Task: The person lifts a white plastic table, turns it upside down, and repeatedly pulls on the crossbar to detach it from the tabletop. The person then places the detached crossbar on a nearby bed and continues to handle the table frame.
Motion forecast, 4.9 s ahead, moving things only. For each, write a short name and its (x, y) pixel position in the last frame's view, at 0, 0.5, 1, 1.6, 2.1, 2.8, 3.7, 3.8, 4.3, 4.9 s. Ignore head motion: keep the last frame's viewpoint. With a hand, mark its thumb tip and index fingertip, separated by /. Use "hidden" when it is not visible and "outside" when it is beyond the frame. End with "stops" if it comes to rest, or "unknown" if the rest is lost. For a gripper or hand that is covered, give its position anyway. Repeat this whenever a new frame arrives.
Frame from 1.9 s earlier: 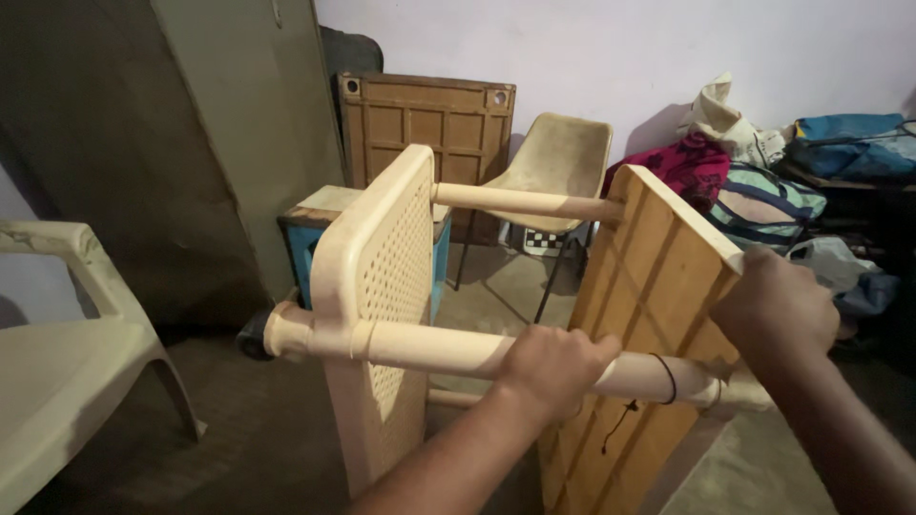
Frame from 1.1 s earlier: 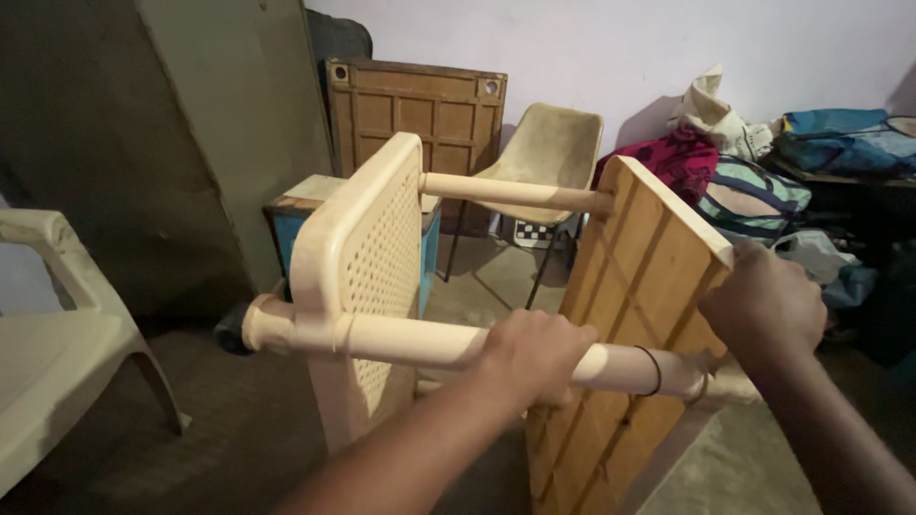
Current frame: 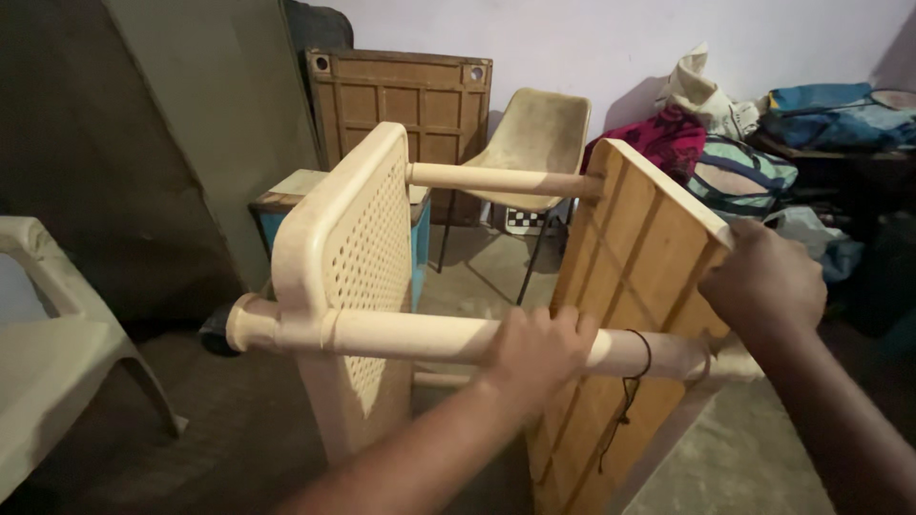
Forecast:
left hand: (561, 356)/(572, 330) (554, 380)/(570, 341) (544, 393)/(561, 362) (543, 386)/(554, 353) (570, 396)/(573, 344) (560, 383)/(565, 337) (419, 193)/(400, 138) (376, 186)/(344, 115) (336, 227)/(314, 197) (339, 231)/(321, 202)
right hand: (714, 276)/(728, 236) (714, 277)/(731, 243) (715, 276)/(728, 241) (708, 277)/(730, 247) (712, 268)/(736, 250) (717, 272)/(735, 246) (630, 267)/(672, 211) (554, 303)/(575, 246) (383, 342)/(390, 320) (406, 366)/(393, 335)

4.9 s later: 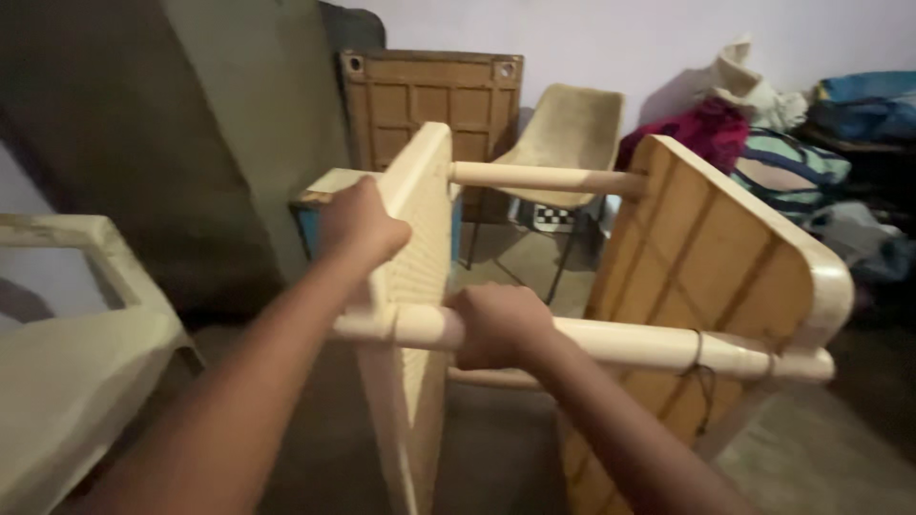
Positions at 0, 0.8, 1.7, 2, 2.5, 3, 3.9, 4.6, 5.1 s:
cream plastic crossbar tube with black string: (584, 340) (594, 357) (597, 352) (602, 348) (596, 363) (591, 366) (593, 362) (587, 358) (582, 359)
left hand: (395, 229)/(378, 201) (393, 229)/(381, 205) (397, 229)/(377, 208) (399, 226)/(380, 205) (398, 229)/(379, 206) (401, 229)/(378, 206) (544, 255)/(502, 214) (625, 395)/(623, 359) (613, 403)/(611, 388)
right hand: (465, 360)/(451, 329) (471, 357)/(468, 335) (473, 361)/(466, 340) (481, 361)/(462, 340) (466, 375)/(451, 347) (467, 379)/(456, 354) (696, 252)/(744, 190) (777, 260)/(789, 240) (772, 268)/(780, 239)

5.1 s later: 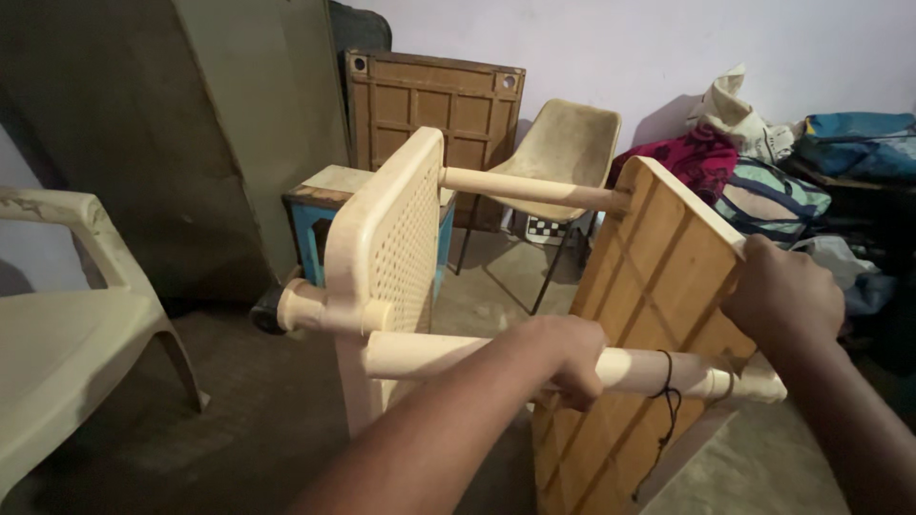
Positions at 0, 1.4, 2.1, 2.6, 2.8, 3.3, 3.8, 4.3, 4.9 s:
cream plastic crossbar tube with black string: (550, 366) (552, 362) (552, 367) (557, 350) (559, 346) (562, 375) (560, 355) (555, 357) (549, 361)
left hand: (576, 411)/(577, 396) (575, 400)/(597, 363) (602, 362)/(612, 344) (599, 350)/(615, 337) (585, 353)/(618, 332) (578, 406)/(606, 367) (568, 386)/(606, 354) (601, 360)/(614, 339) (538, 402)/(572, 363)
right hand: (737, 289)/(747, 262) (751, 270)/(753, 258) (756, 273)/(755, 264) (741, 282)/(755, 270) (749, 291)/(754, 269) (742, 297)/(753, 264) (744, 290)/(756, 262) stops

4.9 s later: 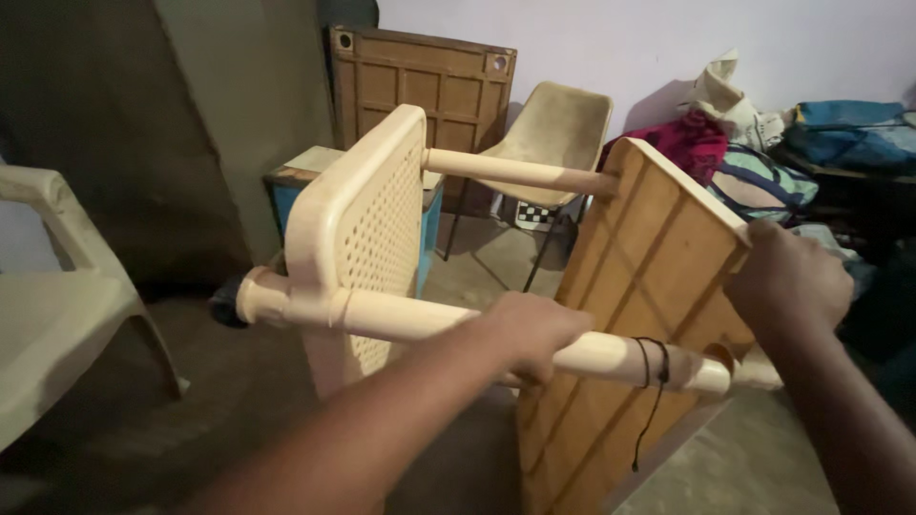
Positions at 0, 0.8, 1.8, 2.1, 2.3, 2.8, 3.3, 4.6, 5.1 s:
cream plastic crossbar tube with black string: (538, 342) (538, 345) (535, 343) (527, 340) (526, 348) (550, 344) (545, 359) (555, 362) (555, 362)
left hand: (525, 384)/(562, 345) (583, 351)/(590, 342) (583, 347)/(595, 329) (545, 376)/(573, 344) (540, 387)/(576, 356) (572, 405)/(566, 332) (353, 167)/(301, 105) (370, 200)/(348, 177) (369, 202)/(345, 182)
right hand: (743, 269)/(752, 247) (745, 274)/(753, 244) (741, 268)/(754, 250) (743, 260)/(754, 248) (734, 262)/(748, 249) (701, 261)/(743, 219) (472, 300)/(510, 249) (456, 348)/(447, 325) (459, 330)/(454, 306)

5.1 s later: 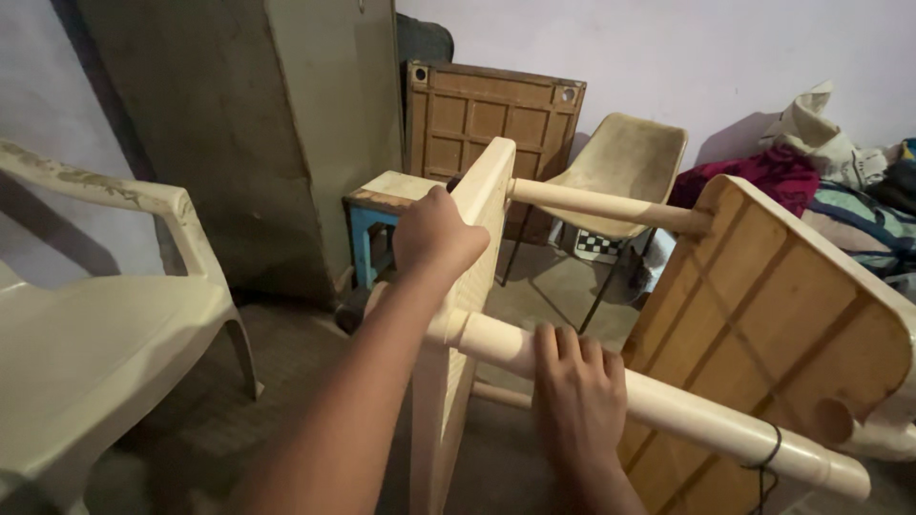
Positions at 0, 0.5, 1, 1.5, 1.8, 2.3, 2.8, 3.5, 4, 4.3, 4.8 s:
cream plastic crossbar tube with black string: (655, 405) (657, 404) (657, 402) (661, 407) (661, 408) (663, 407) (654, 413) (669, 423) (658, 409) (654, 406) (658, 396)
right hand: (553, 362)/(550, 338) (551, 365)/(538, 344) (538, 396)/(533, 347) (543, 358)/(538, 336) (537, 376)/(530, 349) (520, 379)/(527, 347) (523, 391)/(525, 365) (517, 372)/(515, 327) (511, 364)/(505, 312) (508, 368)/(501, 307) (517, 360)/(504, 323)

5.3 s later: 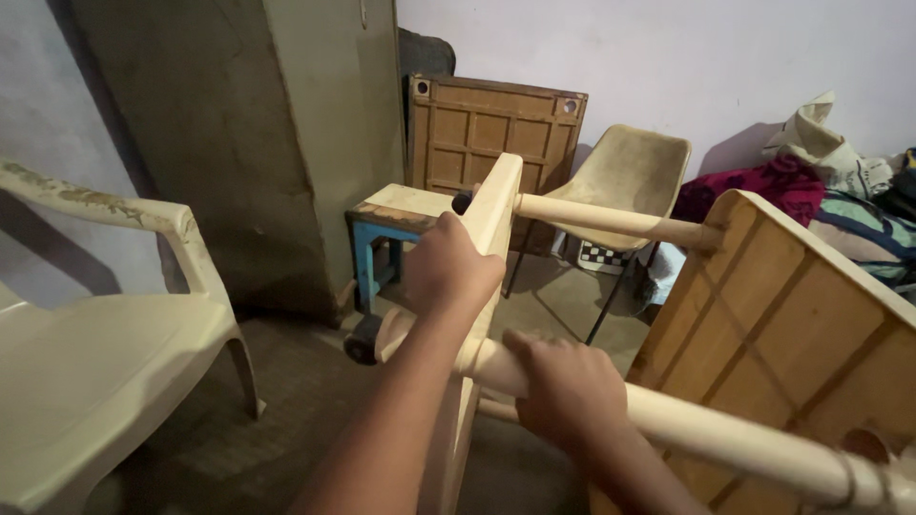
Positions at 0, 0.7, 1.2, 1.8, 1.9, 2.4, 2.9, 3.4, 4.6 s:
cream plastic crossbar tube with black string: (684, 426) (607, 428) (591, 467) (606, 442) (619, 430) (621, 395) (578, 360) (313, 345) outside
left hand: (484, 259)/(455, 238) (486, 260)/(456, 235) (483, 260)/(453, 233) (486, 288)/(449, 261) (449, 325)/(428, 305) (417, 421)/(437, 423) (362, 287)/(361, 314) outside/(25, 324) outside
right hand: (532, 390)/(506, 343) (524, 430)/(513, 404) (513, 438)/(504, 408) (597, 342)/(602, 316) (632, 333)/(634, 303) (903, 307)/(804, 303) (853, 358)/(764, 338) (601, 292)/(538, 279) outside

